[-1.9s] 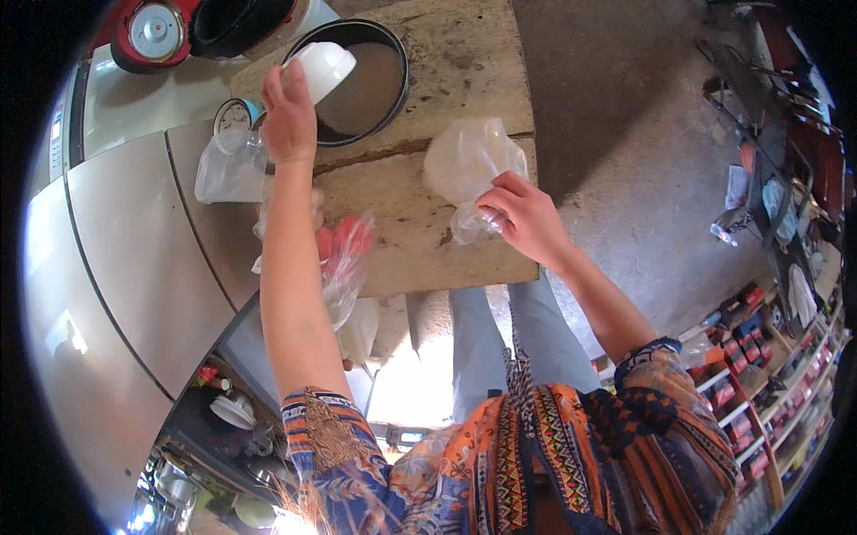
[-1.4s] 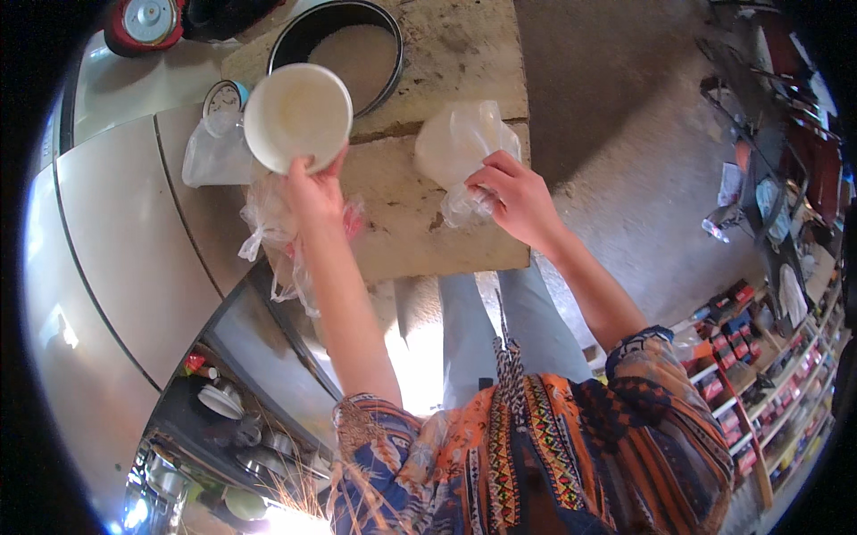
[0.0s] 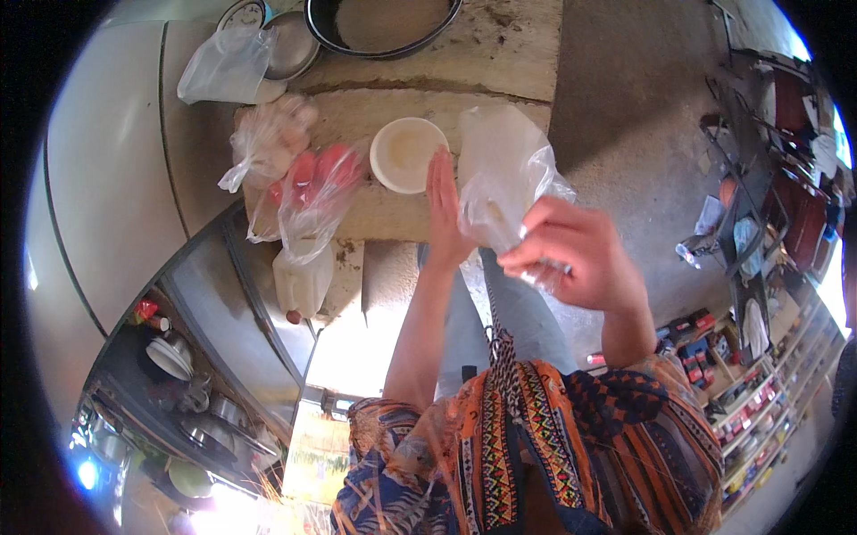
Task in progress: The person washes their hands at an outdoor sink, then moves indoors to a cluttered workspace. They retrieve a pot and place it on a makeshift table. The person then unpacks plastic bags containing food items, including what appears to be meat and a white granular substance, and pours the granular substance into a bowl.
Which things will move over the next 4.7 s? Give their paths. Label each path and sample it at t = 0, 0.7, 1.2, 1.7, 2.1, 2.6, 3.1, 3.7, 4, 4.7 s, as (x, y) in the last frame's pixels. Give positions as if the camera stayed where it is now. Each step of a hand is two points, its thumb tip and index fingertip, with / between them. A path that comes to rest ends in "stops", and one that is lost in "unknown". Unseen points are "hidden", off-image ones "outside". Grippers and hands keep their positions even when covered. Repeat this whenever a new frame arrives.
clear plastic bag of rice: (506, 181) (427, 217) (442, 205) (454, 200) (453, 193) (456, 189) (459, 190) (454, 187) (452, 192) (456, 202)
left hand: (494, 206)/(448, 158) (441, 244)/(430, 239) (446, 241)/(438, 229) (454, 243)/(444, 232) (453, 243)/(444, 234) (457, 242)/(452, 237) (455, 245)/(451, 240) (449, 247)/(444, 240) (451, 250)/(444, 243) (455, 255)/(446, 246)
right hand: (512, 270)/(515, 261) (417, 252)/(418, 240) (419, 228)/(421, 217) (424, 212)/(426, 199) (418, 206)/(421, 195) (427, 192)/(430, 181) (432, 187)/(437, 177) (425, 184)/(431, 175) (427, 191)/(431, 182) (433, 233)/(439, 225)

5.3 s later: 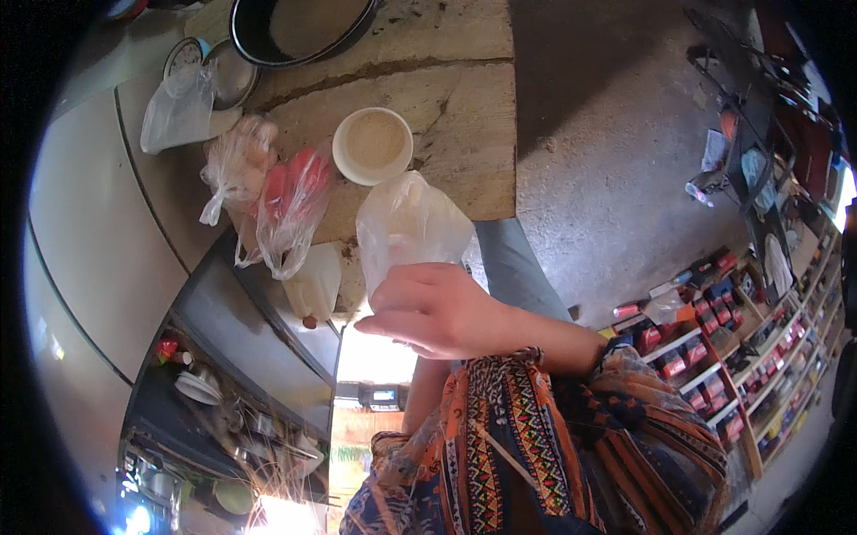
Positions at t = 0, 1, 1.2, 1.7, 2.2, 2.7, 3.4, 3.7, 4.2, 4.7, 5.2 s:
white bowl: (372, 146) (372, 146) (372, 146) (372, 146) (357, 149) (283, 142) (169, 45) (205, 6) outside outside outside
clear plastic bag of rice: (411, 230) (387, 19) (400, 14) (518, 56) stops
left hand: (421, 318)/(409, 304) (376, 23)/(361, 26) (389, 17)/(371, 19) (404, 130)/(395, 127) (374, 178)/(360, 163) (304, 186)/(290, 163) (171, 89)/(138, 75) (192, 52)/(166, 26) (278, 21)/outside outside outside
right hand: (393, 336)/(381, 324) (431, 118)/(430, 98) (552, 52)/(562, 49) (570, 112)/(601, 101) (563, 111)/(533, 106) (531, 186)/(533, 175) (545, 223)/(547, 218) (546, 218)/(563, 204) (467, 115)/(462, 102) outside outside

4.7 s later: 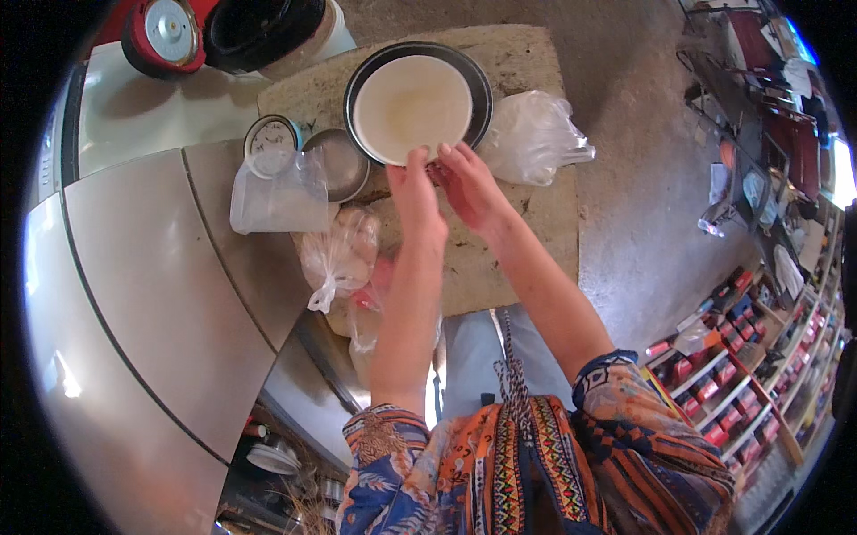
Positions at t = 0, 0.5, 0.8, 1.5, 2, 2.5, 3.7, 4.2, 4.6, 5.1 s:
white bowl: (412, 110) (420, 92) (410, 121) (368, 118) (350, 115) (358, 115) (326, 134) (331, 130) (348, 114) (381, 98)
left hand: (417, 147)/(410, 139) (413, 152)/(408, 135) (385, 119)/(399, 92) (389, 99)/(391, 81) (371, 95)/(368, 76) (355, 102)/(353, 83) (343, 110)/(344, 106) (398, 136)/(401, 131) (397, 160)/(392, 156) (402, 170)/(397, 152)
right hand: (444, 142)/(432, 138) (450, 87)/(445, 86) (426, 106)/(410, 73) (399, 98)/(363, 72) (382, 90)/(355, 70) (382, 84)/(360, 66) (358, 109)/(343, 72) (372, 106)/(350, 78) (386, 78)/(371, 49) (417, 67)/(415, 52)

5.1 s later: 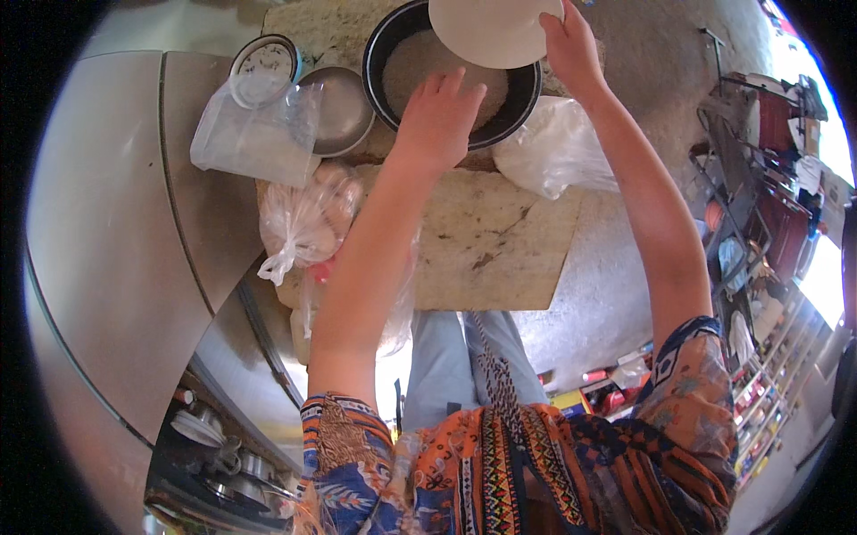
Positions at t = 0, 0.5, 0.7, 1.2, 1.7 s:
white bowl: (493, 24) (481, 47) (490, 42) (509, 39) (499, 37)
left hand: (473, 113)/(477, 91) (487, 22)/(492, 1) (518, 53)/(525, 37) (514, 62)/(512, 46) (520, 69)/(529, 42)
right hand: (545, 14)/(542, 1) (531, 38)/(515, 18) (542, 40)/(530, 19) (559, 40)/(549, 20) (555, 35)/(533, 30)

